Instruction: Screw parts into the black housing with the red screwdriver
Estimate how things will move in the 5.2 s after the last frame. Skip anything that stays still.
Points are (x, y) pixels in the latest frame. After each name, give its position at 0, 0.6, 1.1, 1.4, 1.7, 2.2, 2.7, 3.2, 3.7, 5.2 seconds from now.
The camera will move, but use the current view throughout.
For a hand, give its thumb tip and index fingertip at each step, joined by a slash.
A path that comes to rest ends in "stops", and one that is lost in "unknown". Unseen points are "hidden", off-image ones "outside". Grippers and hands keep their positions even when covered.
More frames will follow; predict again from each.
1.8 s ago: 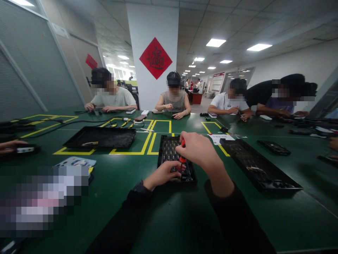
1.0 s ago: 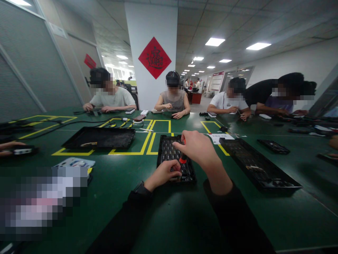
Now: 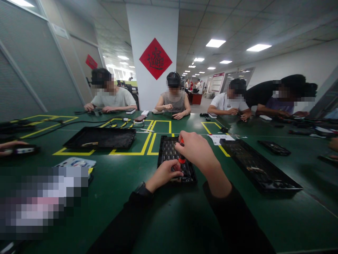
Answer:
left hand: (184, 174)/(181, 171) (183, 174)/(180, 173) (166, 153)/(166, 150) (161, 154)/(161, 147) stops

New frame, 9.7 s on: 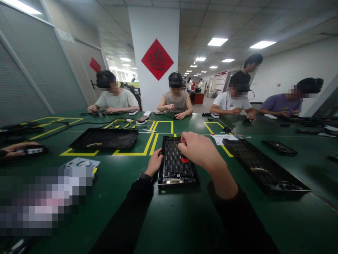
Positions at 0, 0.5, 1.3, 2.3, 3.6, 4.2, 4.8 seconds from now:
right hand: (182, 142)/(184, 143) (178, 146)/(183, 144) (180, 141)/(186, 142) (177, 141)/(182, 139) (188, 148)/(185, 145) (182, 149)/(184, 148) (181, 148)/(180, 148)

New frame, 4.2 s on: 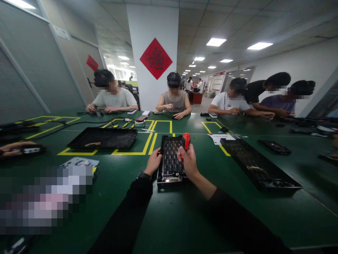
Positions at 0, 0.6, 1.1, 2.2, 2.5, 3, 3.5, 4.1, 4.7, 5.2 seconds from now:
right hand: (181, 148)/(183, 148) (180, 147)/(179, 147) (184, 153)/(182, 149) (184, 156)/(185, 148) (187, 155)/(183, 152) (184, 156)/(185, 146) (187, 156)/(182, 153) stops

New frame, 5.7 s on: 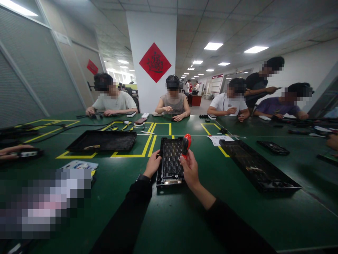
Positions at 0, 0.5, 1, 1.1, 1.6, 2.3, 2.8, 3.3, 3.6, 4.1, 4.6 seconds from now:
left hand: (160, 157)/(161, 150) (160, 157)/(161, 150) (160, 157)/(161, 150) (160, 157)/(160, 150) (160, 157)/(161, 150) (160, 156)/(161, 150) (179, 169)/(182, 167) (184, 172)/(182, 171) (185, 171)/(181, 170) (184, 173)/(186, 172) (185, 173)/(182, 170)
right hand: (183, 157)/(184, 148) (184, 157)/(184, 148) (184, 157)/(184, 149) (187, 156)/(186, 148) (186, 157)/(187, 148) (186, 156)/(185, 148) (186, 158)/(186, 147) (184, 151)/(183, 147) (180, 142)/(185, 143) (181, 143)/(183, 144) (176, 141)/(183, 143)

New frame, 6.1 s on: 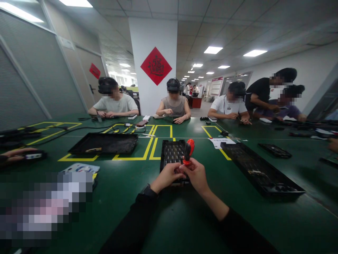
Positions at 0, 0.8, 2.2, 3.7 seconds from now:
right hand: (182, 166)/(182, 159) (182, 168)/(181, 166) stops

